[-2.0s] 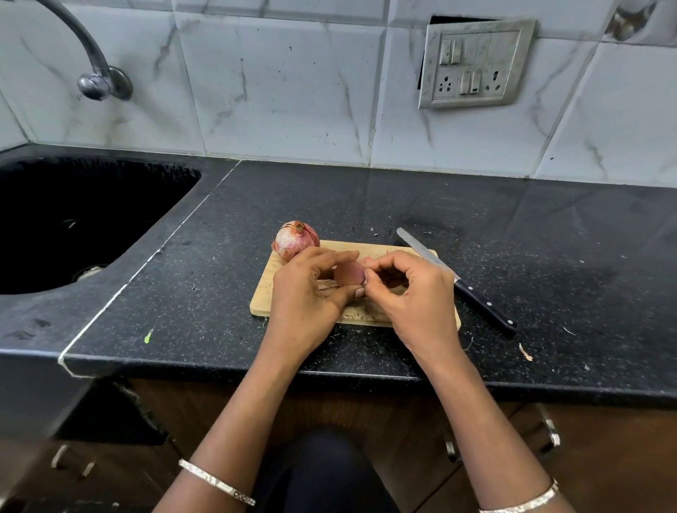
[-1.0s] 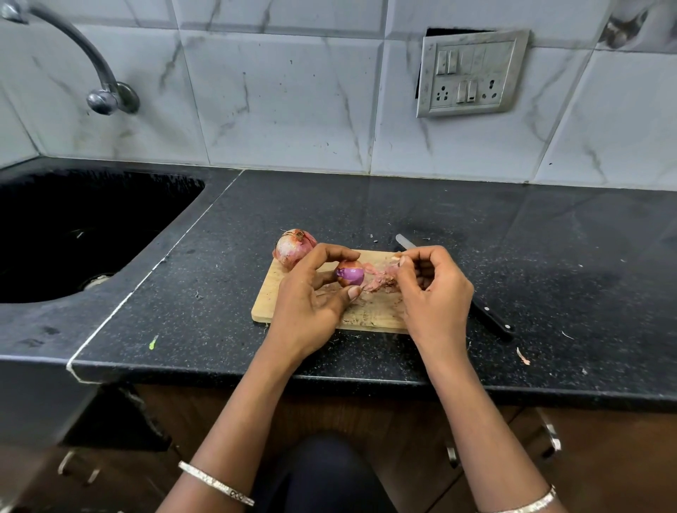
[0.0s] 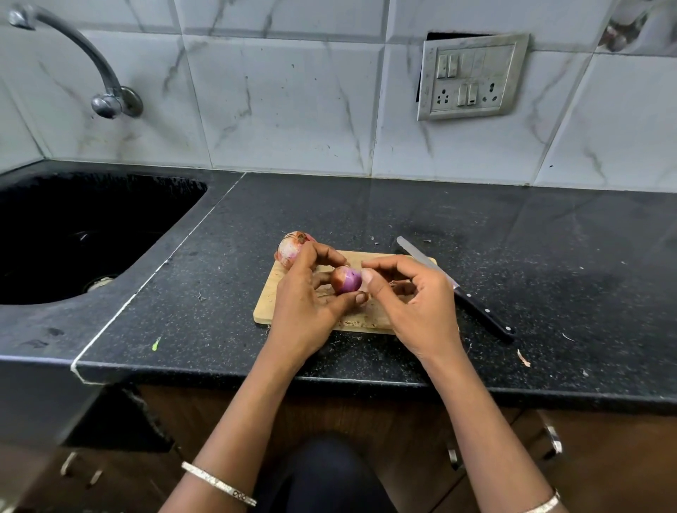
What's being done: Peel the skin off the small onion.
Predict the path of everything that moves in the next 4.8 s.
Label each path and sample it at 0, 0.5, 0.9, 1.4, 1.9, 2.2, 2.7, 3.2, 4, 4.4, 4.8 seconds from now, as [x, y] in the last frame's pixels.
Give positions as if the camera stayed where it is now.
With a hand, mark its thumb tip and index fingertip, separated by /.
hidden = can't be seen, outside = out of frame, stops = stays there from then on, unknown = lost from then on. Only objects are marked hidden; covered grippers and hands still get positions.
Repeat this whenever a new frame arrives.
left hand: [365, 295]/[341, 262] [367, 301]/[346, 270] [370, 300]/[348, 273] [363, 298]/[342, 273] [361, 289]/[346, 275] [365, 291]/[346, 273] [364, 293]/[350, 267] [358, 291]/[357, 263] [363, 297]/[360, 262] [356, 274]/[354, 254] [358, 283]/[348, 267]
right hand: [367, 273]/[365, 263] [363, 280]/[360, 278] [367, 281]/[364, 278] [365, 281]/[361, 274] [362, 278]/[367, 279] [367, 275]/[369, 276] [370, 275]/[371, 275] [380, 270]/[380, 270] [384, 265]/[380, 267] [377, 264]/[371, 263] [366, 272]/[364, 265]

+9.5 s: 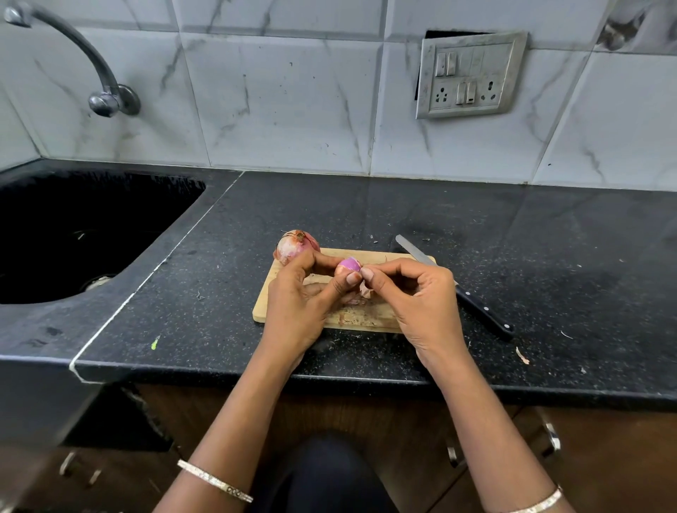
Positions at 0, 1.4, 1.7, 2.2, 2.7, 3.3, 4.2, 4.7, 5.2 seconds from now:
left hand: [356, 275]/[345, 269] [340, 265]/[352, 254] [332, 256]/[340, 248] [342, 263]/[346, 254] [347, 264]/[347, 256] [347, 268]/[352, 260] [339, 260]/[354, 257] stops
right hand: [367, 270]/[365, 272] [389, 267]/[392, 269] [393, 267]/[395, 253] [358, 270]/[356, 254] [371, 265]/[369, 265] [367, 270]/[364, 266] [354, 276]/[357, 277] [355, 275]/[359, 272] [356, 277]/[360, 280]

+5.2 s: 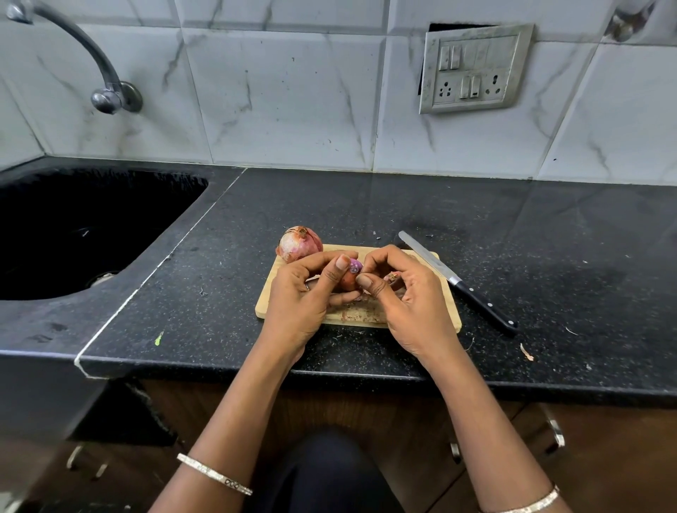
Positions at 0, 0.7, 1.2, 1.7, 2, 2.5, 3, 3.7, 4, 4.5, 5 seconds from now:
small purple onion: [350, 274] [342, 260] [346, 260] [354, 271] [357, 275] [355, 266] [351, 263] [347, 263] [350, 267] stops
left hand: [343, 258]/[354, 255] [328, 251]/[338, 243] [339, 258]/[346, 240] [363, 283]/[360, 254] [365, 284]/[361, 256] [353, 269]/[355, 250] [344, 261]/[353, 243] [357, 281]/[355, 242] [358, 285]/[358, 251] stops
right hand: [359, 273]/[363, 276] [375, 266]/[375, 268] [398, 269]/[388, 252] [370, 263]/[368, 257] [373, 266]/[369, 262] [390, 261]/[385, 261] [396, 260]/[397, 242] [360, 270]/[360, 257] [361, 267]/[364, 261] stops

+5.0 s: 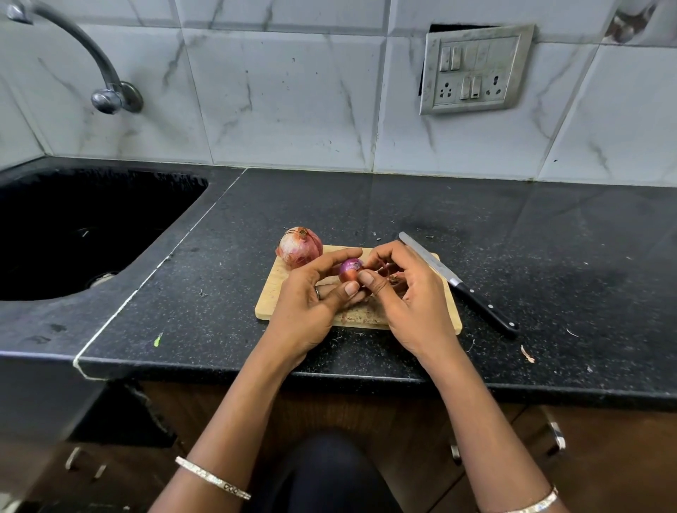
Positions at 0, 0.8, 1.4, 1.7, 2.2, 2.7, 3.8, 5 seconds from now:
left hand: [356, 287]/[360, 255] [354, 280]/[351, 251] [367, 292]/[347, 256] [366, 295]/[347, 261] [368, 302]/[346, 271] [364, 300]/[341, 271] [369, 301]/[362, 260] [371, 301]/[357, 265]
right hand: [360, 268]/[365, 267] [389, 268]/[379, 256] [377, 266]/[376, 260] [366, 269]/[365, 257] [373, 272]/[368, 268] [365, 273]/[367, 262] [374, 266]/[374, 269] [370, 272]/[367, 264]

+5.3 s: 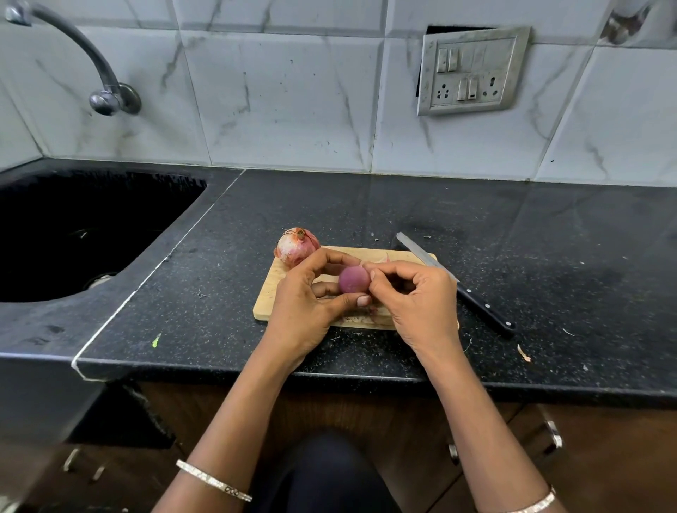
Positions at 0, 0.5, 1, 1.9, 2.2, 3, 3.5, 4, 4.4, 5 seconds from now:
small purple onion: [354, 279] [353, 279] [352, 278] [346, 264] [353, 274] [351, 273] [355, 277] [352, 277] [350, 276] [356, 279]
left hand: [369, 302]/[355, 265] [370, 302]/[355, 264] [369, 300]/[352, 263] [354, 288]/[353, 247] [362, 292]/[358, 258] [363, 293]/[356, 256] [365, 295]/[358, 260] [366, 298]/[350, 262] [367, 295]/[345, 263] [369, 301]/[348, 268]
right hand: [372, 271]/[366, 267] [371, 272]/[367, 273] [369, 266]/[370, 269] [358, 272]/[362, 251] [365, 273]/[364, 255] [366, 275]/[367, 259] [373, 273]/[367, 263] [367, 272]/[367, 270] [373, 268]/[371, 267] [378, 267]/[375, 269]

